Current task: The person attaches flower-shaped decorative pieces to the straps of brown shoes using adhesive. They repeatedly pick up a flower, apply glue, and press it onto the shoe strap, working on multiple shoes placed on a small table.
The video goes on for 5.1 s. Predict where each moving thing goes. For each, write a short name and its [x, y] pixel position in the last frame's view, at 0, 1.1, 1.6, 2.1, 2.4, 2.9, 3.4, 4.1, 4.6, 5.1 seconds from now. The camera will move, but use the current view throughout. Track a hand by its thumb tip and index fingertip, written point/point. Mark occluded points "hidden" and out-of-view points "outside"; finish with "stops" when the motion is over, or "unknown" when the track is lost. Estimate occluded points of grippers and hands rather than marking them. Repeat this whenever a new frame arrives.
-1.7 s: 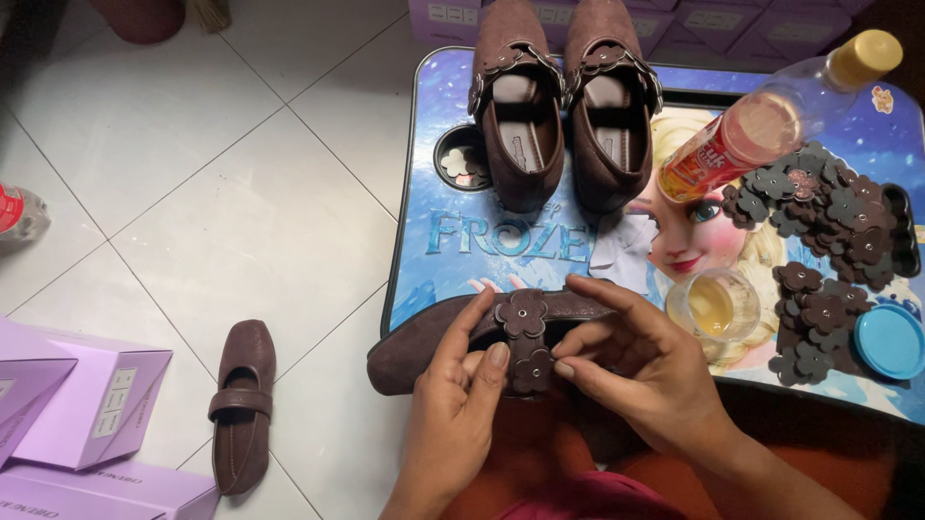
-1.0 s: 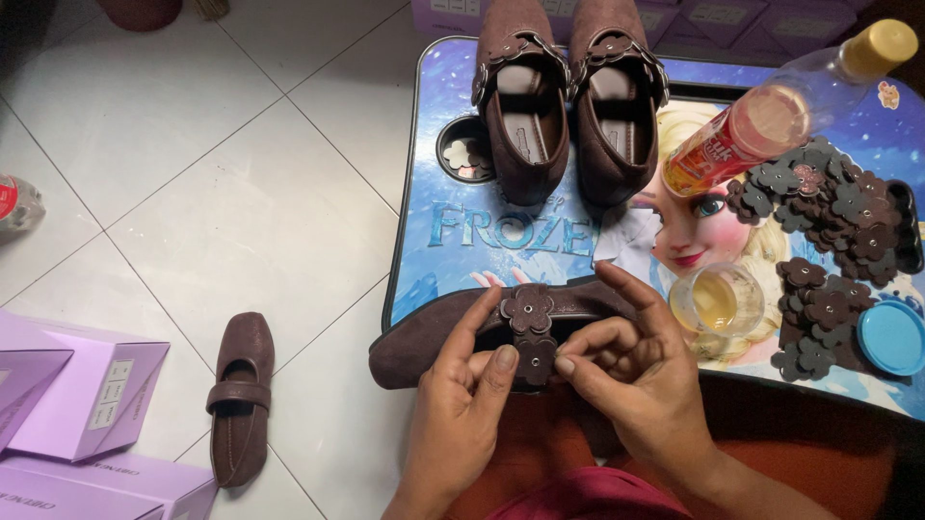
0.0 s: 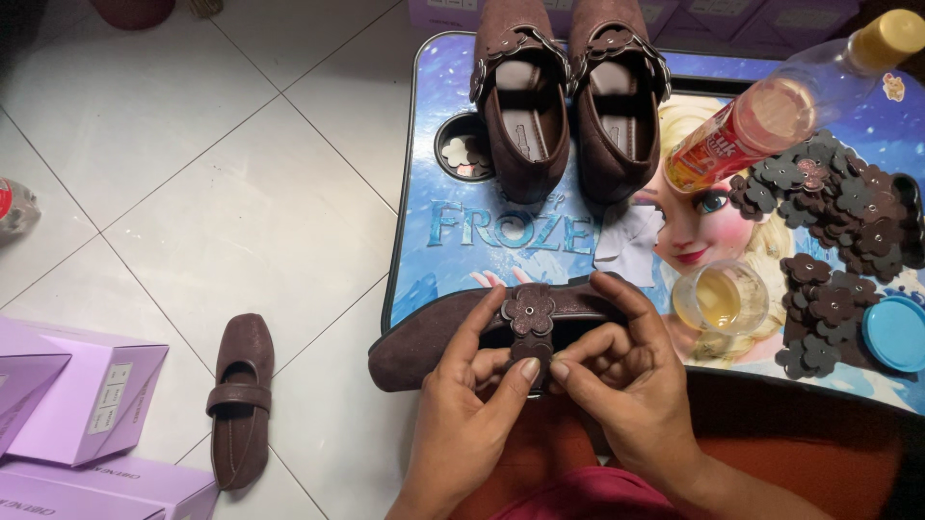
brown shoe with flower-covered strap: [488, 337] [513, 339] [517, 342] [518, 341] [522, 345] [545, 309] stops
brown flower piece with stud: [530, 360] [534, 380] [529, 383] [537, 369] [542, 361] [538, 332] [528, 326] [532, 329] [536, 327] [535, 335]
left hand: [531, 365]/[497, 290] [539, 386]/[485, 291] [541, 389]/[492, 299] [538, 379]/[494, 292] [550, 369]/[508, 282] [516, 284]/[474, 227] [514, 328]/[472, 263] [537, 333]/[503, 266] [536, 327]/[510, 270] [536, 340]/[513, 270]
right hand: [563, 370]/[599, 280] [580, 374]/[611, 335] [547, 382]/[544, 342] [547, 356]/[559, 331] [591, 368]/[685, 356] [563, 354]/[645, 244] [535, 323]/[603, 207] [540, 370]/[575, 245] [562, 352]/[618, 237] [562, 340]/[611, 231]

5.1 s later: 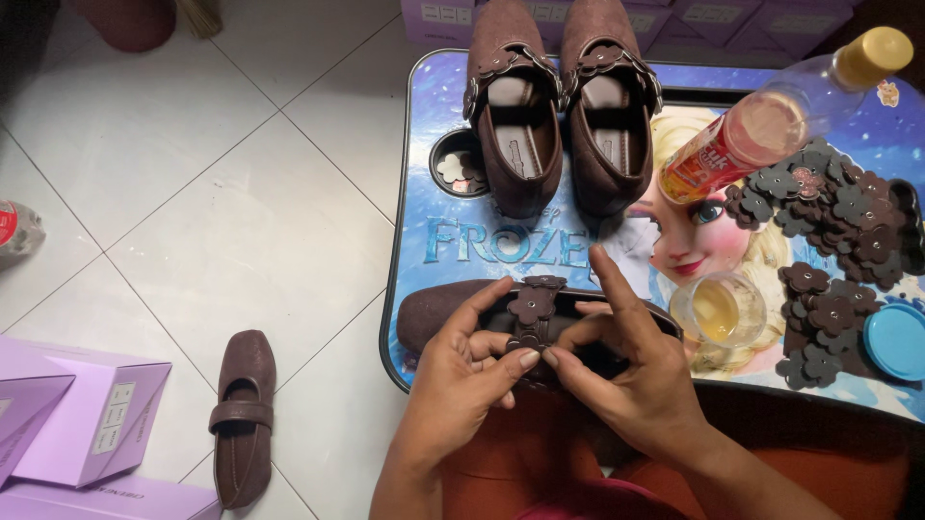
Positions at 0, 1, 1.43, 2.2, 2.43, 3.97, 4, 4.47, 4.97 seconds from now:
brown shoe with flower-covered strap: [535, 328] [515, 329] [496, 325] [499, 344] [495, 345] [353, 308] stops
brown flower piece with stud: [529, 351] [493, 324] [474, 326] [475, 321] [466, 328] [332, 314] [332, 314] hidden hidden
left hand: [530, 356]/[508, 285] [492, 287]/[455, 229] [483, 364]/[454, 373] [465, 352]/[435, 321] [449, 355]/[431, 319] unknown
right hand: [556, 355]/[602, 246] [594, 434]/[580, 368] [561, 462]/[541, 419] [557, 482]/[618, 428] [573, 454]/[659, 404] [590, 418]/[672, 364] [591, 421]/[675, 369] [784, 350]/outside [802, 342]/outside

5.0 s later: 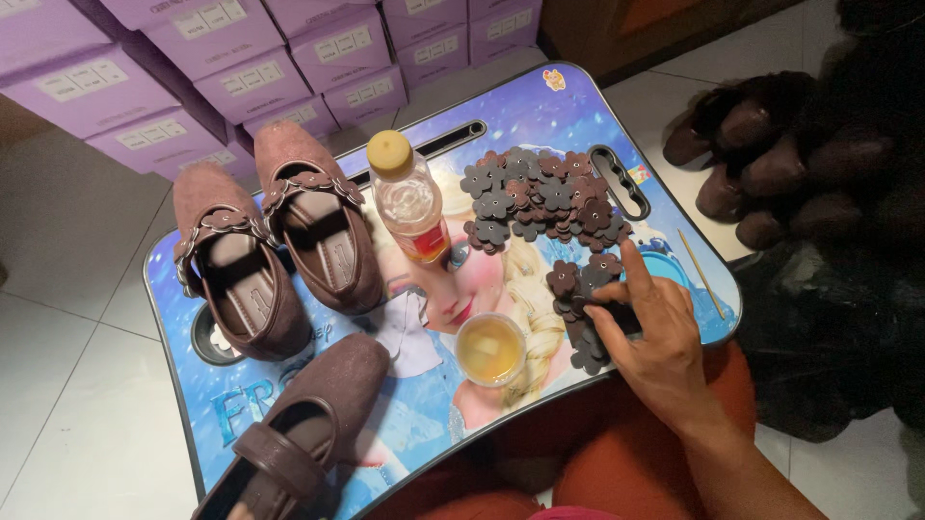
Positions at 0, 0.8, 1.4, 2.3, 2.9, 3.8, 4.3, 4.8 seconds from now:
brown flower piece with grey back: hidden [597, 348] [613, 374] [470, 438] [473, 430] [497, 440] [489, 437] [485, 440]
brown flower piece with grey back: hidden hidden [665, 364] hidden hidden [595, 345] stops
right hand: [594, 314]/[633, 240] [614, 301]/[651, 213] [681, 350]/[684, 246] [486, 409]/[488, 346] [507, 444]/[527, 394] [528, 457]/[492, 434] [524, 457]/[490, 435] [523, 464]/[486, 443]

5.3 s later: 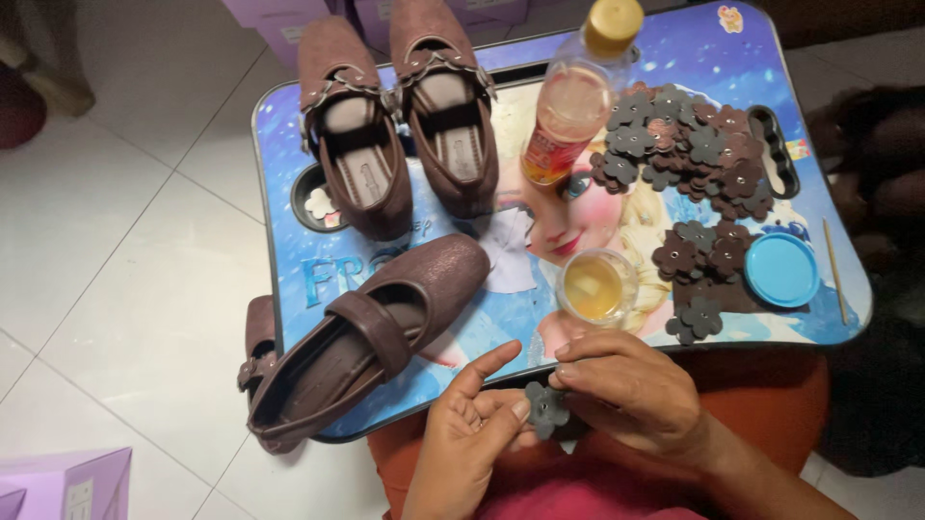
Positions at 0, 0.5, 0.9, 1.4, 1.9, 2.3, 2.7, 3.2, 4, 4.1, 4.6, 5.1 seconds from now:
brown strap shoe: [367, 339] [374, 332] [414, 350] [411, 355] [409, 355] [410, 356] [408, 363] [422, 372] [329, 325] [352, 313] [386, 302] [386, 302]
brown flower piece with grey back: [545, 409] [458, 366] [410, 414] [404, 399] [405, 398] [404, 390] [407, 406] [448, 417] [327, 302] [361, 271] [387, 255] [387, 255]
brown flower piece with grey back: [699, 316] [699, 316] [699, 316] [699, 316] [699, 316] [699, 316] [699, 316] [699, 316] [694, 317] [695, 316] [593, 384] [581, 382]
left hand: [522, 404]/[513, 349] [407, 374]/[373, 358] [427, 408]/[398, 389] [468, 438]/[405, 398] [434, 402]/[414, 403] [426, 394]/[414, 398] [434, 398]/[415, 399] [442, 408]/[416, 442] [311, 341]/[317, 319] [363, 342]/[341, 301] [581, 389]/[577, 353] [553, 382]/[536, 327]
right hand: [565, 402]/[563, 369] [500, 362]/[491, 294] [461, 399]/[446, 311] [451, 393]/[435, 314] [451, 390]/[432, 320] [448, 395]/[434, 324] [516, 401]/[515, 334] [564, 427]/[568, 377] [681, 341]/[749, 273] [685, 343]/[748, 278] [626, 399]/[640, 341] [606, 409]/[594, 377]

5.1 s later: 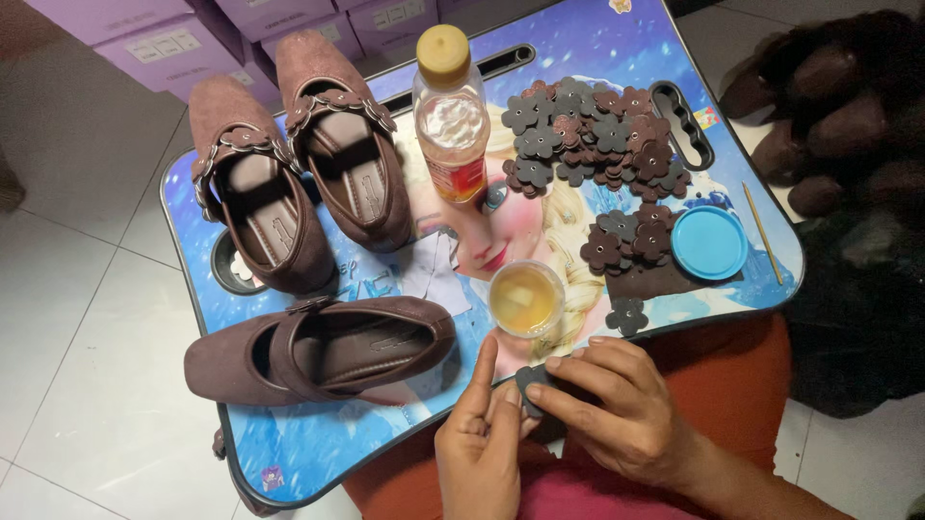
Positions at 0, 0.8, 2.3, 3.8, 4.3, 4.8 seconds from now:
brown flower piece with grey back: [535, 390] [496, 403] [517, 406] [518, 411] [493, 432] [459, 397]
left hand: [511, 393]/[489, 339] [477, 404]/[466, 368] [497, 407]/[472, 354] [492, 409]/[469, 361] [482, 416]/[474, 367] [366, 394]/[293, 369]
right hand: [562, 413]/[539, 387] [503, 350]/[514, 293] [547, 432]/[520, 405] [563, 400]/[543, 372] [511, 430]/[510, 412] [501, 395]/[491, 335]

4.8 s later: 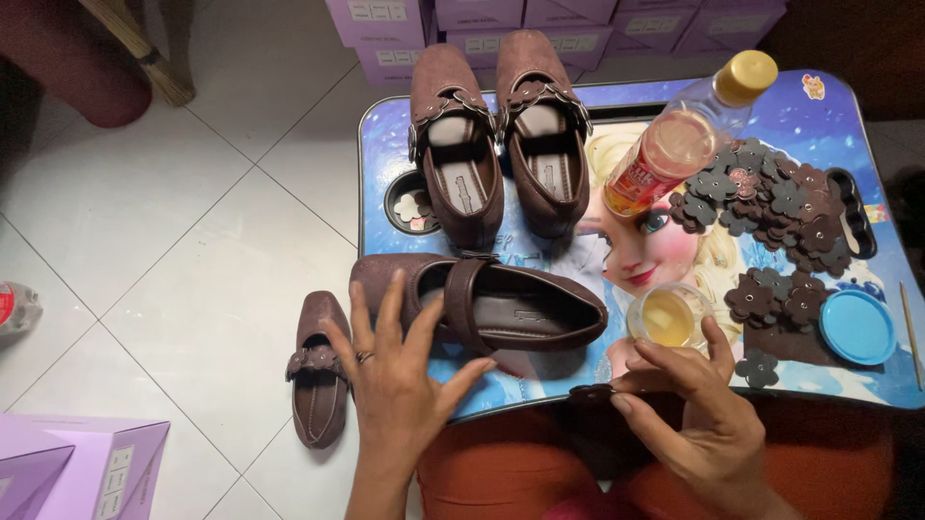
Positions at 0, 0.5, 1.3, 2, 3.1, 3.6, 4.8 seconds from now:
brown strap shoe: [477, 305] [520, 398] [517, 401] [526, 427] [477, 356] [481, 357] [438, 354]
brown flower piece with grey back: [478, 257] [503, 348] [506, 350] [513, 372] [454, 319] [453, 322] hidden
brown flower piece with grey back: [593, 391] [550, 430] [548, 432] [548, 471] [496, 407] [495, 412] hidden
left hand: [480, 364]/[432, 317] [553, 441]/[511, 413] [556, 449]/[515, 434] [549, 484]/[520, 467] [498, 408]/[479, 415] [490, 413]/[480, 409] [442, 411]/[444, 394]
right hand: [620, 405]/[639, 344] [587, 430]/[582, 348] [577, 432]/[564, 352] [580, 480]/[570, 398] [547, 441]/[556, 384] [498, 416]/[504, 345] [743, 347]/[826, 299]

